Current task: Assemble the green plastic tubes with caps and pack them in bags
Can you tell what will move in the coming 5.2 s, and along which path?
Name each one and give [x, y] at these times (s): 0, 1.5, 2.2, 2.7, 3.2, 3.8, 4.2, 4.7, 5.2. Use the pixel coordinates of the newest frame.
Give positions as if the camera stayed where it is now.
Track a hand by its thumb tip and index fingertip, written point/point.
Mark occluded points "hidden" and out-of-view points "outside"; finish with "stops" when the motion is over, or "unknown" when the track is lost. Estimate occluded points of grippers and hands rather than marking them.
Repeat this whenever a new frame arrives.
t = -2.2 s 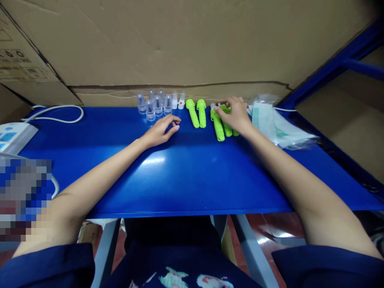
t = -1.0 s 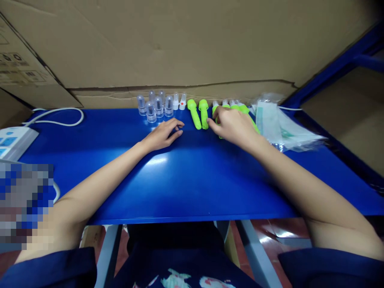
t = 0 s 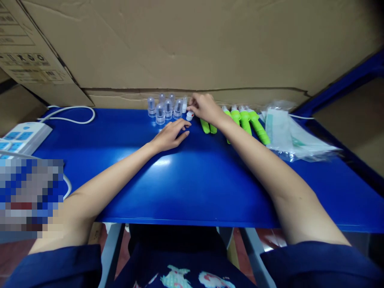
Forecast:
green plastic tube: [212, 124] [212, 124] [201, 130] [201, 132] [205, 134] [207, 136] stops
white spray cap: [190, 111] [200, 114] [184, 117] [183, 125] [185, 127] [187, 131] stops
left hand: [188, 133]/[191, 127] [200, 110]/[193, 106] [181, 112]/[179, 115] [188, 124]/[184, 120] [191, 132]/[186, 122] [195, 136]/[192, 126] stops
right hand: [189, 107]/[187, 104] [206, 111]/[209, 110] [199, 130]/[190, 115] [197, 134]/[196, 119] [200, 136]/[192, 126] [194, 140]/[195, 126] [193, 140]/[193, 130] [193, 139]/[191, 130] [194, 132]/[191, 127]

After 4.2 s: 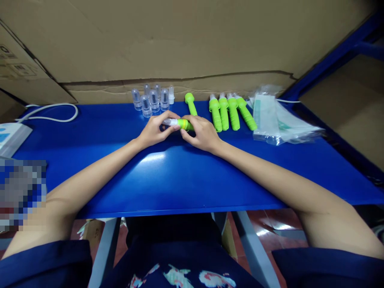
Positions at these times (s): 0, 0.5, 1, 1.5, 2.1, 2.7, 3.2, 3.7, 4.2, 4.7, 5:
green plastic tube: [192, 126] [193, 125] [193, 124] [193, 124] [194, 125] [191, 124] [185, 121] [190, 127] [192, 128] [189, 128] [205, 124]
white spray cap: [172, 122] [171, 122] [171, 121] [171, 121] [172, 123] [169, 120] [163, 116] [168, 121] [168, 122] [169, 117] [196, 94]
left hand: [180, 127]/[179, 120] [180, 126]/[178, 120] [180, 125]/[177, 118] [181, 127]/[178, 120] [180, 127]/[180, 120] [178, 123]/[175, 117] [174, 115]/[170, 116] [180, 121]/[175, 121] [178, 121]/[175, 118] [163, 108]/[172, 106] [163, 105]/[171, 106]
right hand: [180, 131]/[180, 121] [180, 130]/[178, 121] [180, 123]/[177, 118] [181, 122]/[178, 120] [184, 119]/[179, 121] [175, 128]/[175, 116] [177, 127]/[178, 114] [178, 131]/[178, 121] [176, 132]/[176, 115] [178, 126]/[172, 115] [193, 106]/[199, 99]

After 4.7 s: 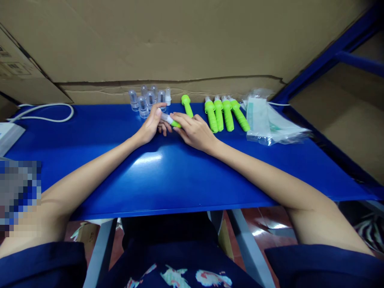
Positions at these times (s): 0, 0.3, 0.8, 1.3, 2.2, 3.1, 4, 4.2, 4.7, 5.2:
green plastic tube: [186, 129] [201, 125] [200, 118] [193, 112] stops
green plastic tube: [188, 106] [188, 106] [188, 106] [188, 106] [186, 110] [188, 129] [194, 125] [193, 125] [187, 126] [186, 128]
white spray cap: [167, 118] [193, 97] [198, 100] hidden hidden [184, 102] stops
white spray cap: [168, 98] [168, 98] [168, 98] [168, 98] [168, 98] [168, 98] [177, 97] [179, 97] [168, 98] [167, 105]
left hand: [161, 109]/[170, 107] [161, 106]/[168, 107] [166, 110]/[172, 114] [168, 112]/[173, 116] [172, 117]/[174, 121] [170, 113]/[172, 108] [171, 92]/[175, 87] [177, 91]/[179, 87] [164, 88]/[164, 93] [165, 94]/[167, 95]
right hand: [176, 127]/[169, 116] [190, 108]/[196, 102] [193, 104]/[202, 104] [178, 95]/[174, 91] [185, 107]/[188, 98] [183, 123]/[184, 114] [189, 119]/[190, 111] [189, 119]/[190, 111] [183, 123]/[187, 110] [181, 126]/[185, 114]

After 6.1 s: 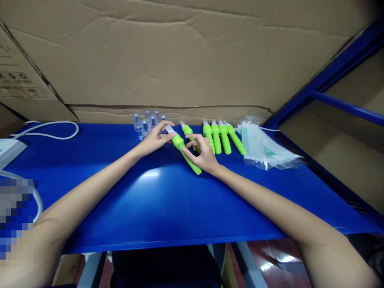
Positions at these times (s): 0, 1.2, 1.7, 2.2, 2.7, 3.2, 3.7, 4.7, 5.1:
green plastic tube: [187, 154] [185, 165] [186, 162] [187, 154] [185, 149] [183, 151] [184, 149] [201, 137] [200, 139]
white spray cap: [170, 131] [174, 139] [172, 138] [169, 134] [168, 133] [165, 132] [168, 127] [195, 122] [195, 123]
clear plastic cover: hidden [164, 126] [164, 129] [165, 130] [164, 129] [161, 127] [148, 117] [165, 124] [163, 123]
left hand: [178, 134]/[175, 127] [166, 122]/[167, 116] [170, 129]/[168, 122] [175, 135]/[166, 123] [172, 132]/[162, 120] [170, 129]/[160, 116] [153, 115]/[137, 105] [172, 131]/[167, 127] [173, 134]/[167, 126]
right hand: [182, 149]/[185, 139] [176, 156]/[174, 141] [176, 157]/[181, 141] [177, 146]/[179, 145] [178, 146]/[181, 153] [177, 149]/[179, 149] [181, 147]/[181, 147] [193, 135]/[198, 132] [192, 139]/[198, 132]

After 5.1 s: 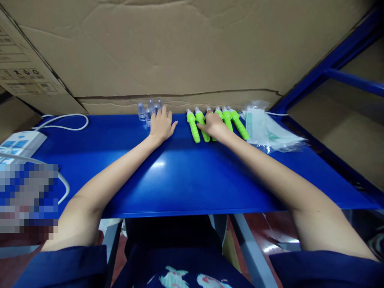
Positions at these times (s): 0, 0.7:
left hand: [176, 122]/[170, 115] [168, 125]/[169, 112]

